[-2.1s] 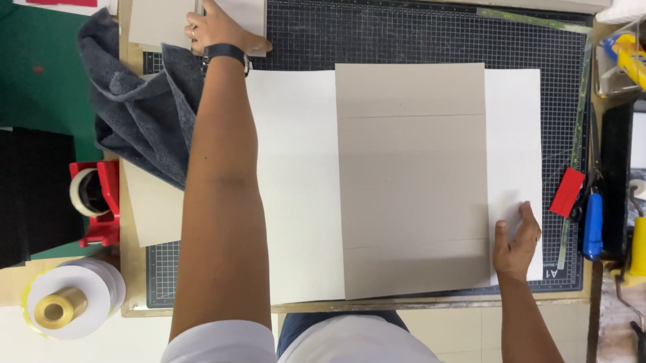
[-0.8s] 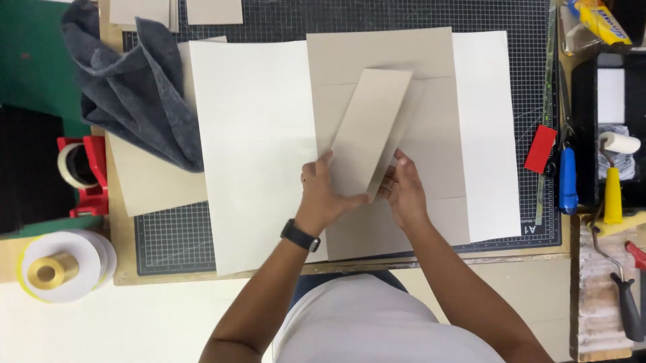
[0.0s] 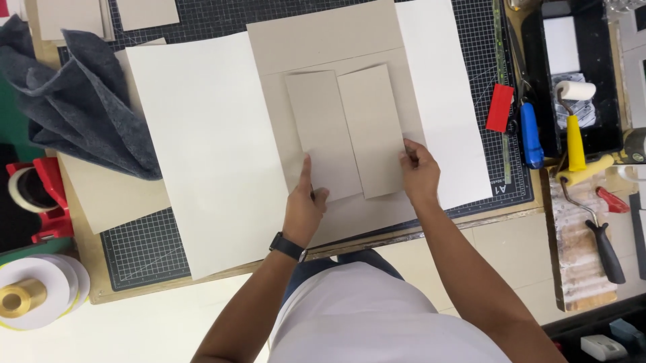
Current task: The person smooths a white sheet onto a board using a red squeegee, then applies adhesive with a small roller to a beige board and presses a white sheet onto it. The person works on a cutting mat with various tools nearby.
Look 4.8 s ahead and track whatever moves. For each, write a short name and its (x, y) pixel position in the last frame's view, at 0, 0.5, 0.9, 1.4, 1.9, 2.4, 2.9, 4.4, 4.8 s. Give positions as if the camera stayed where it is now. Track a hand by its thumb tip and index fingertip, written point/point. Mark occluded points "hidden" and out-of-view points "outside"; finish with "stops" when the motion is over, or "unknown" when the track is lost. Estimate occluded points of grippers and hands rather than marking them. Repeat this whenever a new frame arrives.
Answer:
small white roller with yellow handle: (573, 129) (573, 129) (573, 129) (576, 125) (593, 102) (580, 70) (597, 97) (614, 94) (609, 69)
left hand: (321, 190)/(306, 161) (321, 193)/(301, 161) (332, 191)/(309, 160) (398, 180)/(400, 156) (575, 174)/(576, 172) (561, 177)/(560, 168) (557, 181)/(558, 164) (558, 176)/(556, 170) (510, 190)/(514, 160)
right hand: (403, 155)/(405, 143) (402, 153)/(403, 140) (403, 147)/(409, 131) (579, 134)/(595, 122) (606, 113)/(605, 98) (593, 74)/(590, 67) (610, 99)/(609, 95) (629, 91)/(630, 95) (621, 90)/(622, 67)

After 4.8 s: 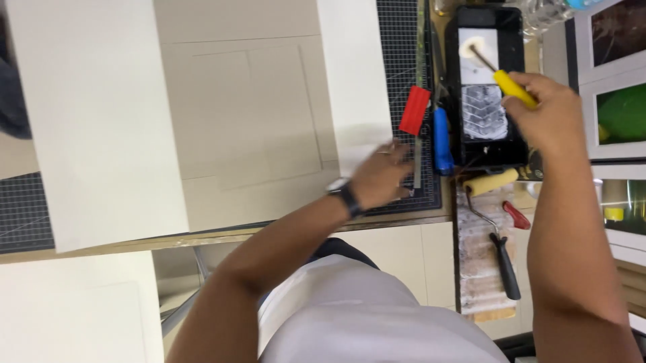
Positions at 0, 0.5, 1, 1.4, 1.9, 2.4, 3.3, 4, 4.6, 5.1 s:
small white roller with yellow handle: (503, 80) (266, 136) (260, 138) (246, 103) (235, 142) (223, 153) (209, 138) (210, 102) (210, 100) (199, 90)
left hand: (409, 194)/(416, 165) (283, 199)/(275, 165) (284, 205)/(276, 165) (286, 203)/(278, 166) (285, 205)/(277, 166) (288, 206)/(282, 169) (286, 203)/(283, 175) (292, 204)/(282, 165) (290, 203)/(279, 163) (289, 204)/(283, 169)
right hand: (505, 100)/(509, 77) (280, 151)/(275, 139) (268, 147)/(270, 136) (258, 118)/(260, 107) (244, 148)/(251, 137) (234, 158)/(238, 146) (218, 150)/(227, 139) (226, 115)/(230, 105) (227, 110)/(230, 105) (211, 104)/(218, 94)

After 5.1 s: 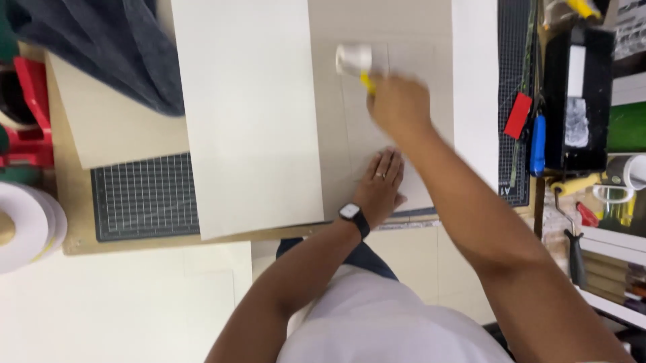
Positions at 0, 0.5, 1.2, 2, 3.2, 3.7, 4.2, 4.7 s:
small white roller with yellow handle: (366, 81) (365, 84) (386, 84) (428, 72) (455, 155) (428, 71) (415, 77) (422, 152)
left hand: (404, 195)/(401, 161) (406, 192)/(401, 159) (405, 194)/(402, 155) (405, 192)/(402, 153) (404, 192)/(399, 154) (403, 194)/(398, 159) (403, 196)/(396, 161) (383, 202)/(378, 171)
right hand: (374, 96)/(376, 85) (375, 106)/(375, 97) (396, 93)/(395, 87) (434, 89)/(433, 79) (466, 164)/(459, 151) (434, 85)/(435, 76) (421, 94)/(418, 82) (432, 163)/(425, 153)

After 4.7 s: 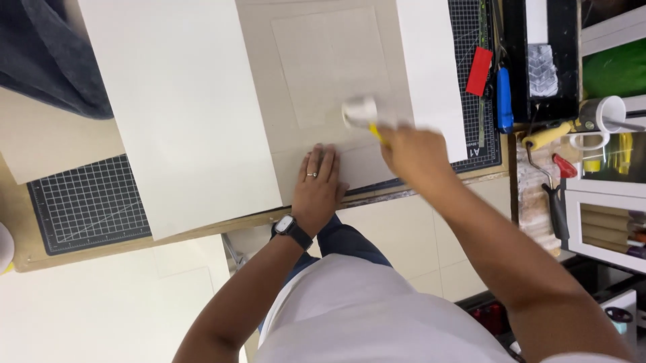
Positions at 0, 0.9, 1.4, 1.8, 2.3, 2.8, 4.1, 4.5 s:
small white roller with yellow handle: (374, 129) (382, 106) (405, 148) (411, 135) (398, 68) (438, 130) (404, 138) (438, 131)
left hand: (347, 186)/(338, 154) (347, 184)/(338, 153) (345, 184)/(339, 153) (345, 184)/(338, 153) (349, 178)/(340, 151) (341, 174)/(337, 152) (320, 155)/(306, 136) (319, 155)/(306, 137)
right hand: (385, 139)/(379, 130) (396, 122)/(392, 114) (418, 152)/(410, 143) (425, 145)/(416, 134) (411, 86)/(407, 78) (458, 144)/(446, 136) (428, 138)/(413, 135) (456, 133)/(441, 129)

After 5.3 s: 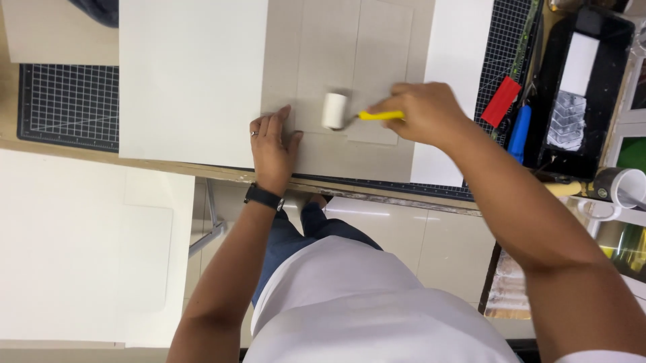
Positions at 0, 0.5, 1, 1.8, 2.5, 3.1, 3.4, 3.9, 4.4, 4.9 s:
small white roller with yellow handle: (367, 116) (335, 105) (355, 109) (366, 129) (357, 122) (369, 128) (370, 126) (355, 106) (345, 146) (305, 87)
left hand: (298, 133)/(289, 109) (287, 136)/(280, 118) (288, 139)/(283, 125) (288, 138)/(283, 122) (286, 142)/(269, 117) (286, 143)/(269, 116) (286, 143)/(272, 117) (287, 143)/(280, 119) (284, 145)/(278, 106) (282, 146)/(271, 99)
right hand: (388, 125)/(376, 117) (360, 115)/(348, 107) (374, 114)/(363, 103) (384, 136)/(371, 126) (371, 128)/(360, 121) (387, 134)/(373, 126) (390, 138)/(378, 127) (358, 123)/(360, 106) (341, 165)/(346, 148) (306, 101)/(314, 84)

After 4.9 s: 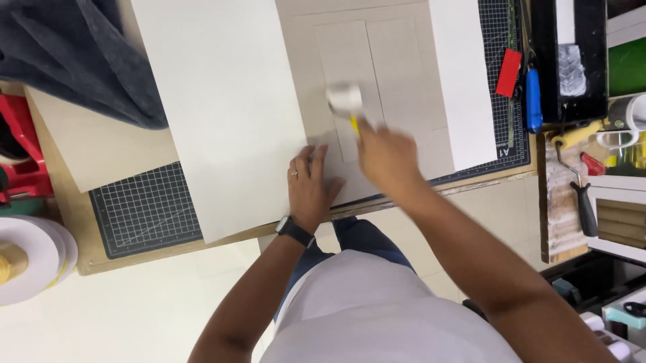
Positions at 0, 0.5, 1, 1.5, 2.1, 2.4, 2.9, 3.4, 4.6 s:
small beige cardboard panel: (400, 85) (400, 85) (400, 85) (400, 85) (400, 85) (400, 85) (400, 85) (400, 85) (431, 162)
small white roller with yellow handle: (355, 123) (339, 52) (388, 95) (428, 124) (438, 102) (430, 34) (430, 32) (551, 133) (610, 95)
left hand: (342, 178)/(324, 142) (341, 177)/(324, 145) (341, 178)/(324, 142) (341, 179)/(323, 142) (340, 177)/(324, 143) (340, 177)/(324, 140) (341, 179)/(324, 139) (351, 171)/(333, 131) (451, 78)/(435, 67)
right hand: (362, 136)/(361, 117) (347, 69)/(345, 59) (393, 109)/(390, 94) (435, 133)/(430, 123) (443, 104)/(437, 95) (432, 49)/(428, 36) (432, 50)/(429, 39) (547, 146)/(541, 133) (448, 203)/(437, 197)

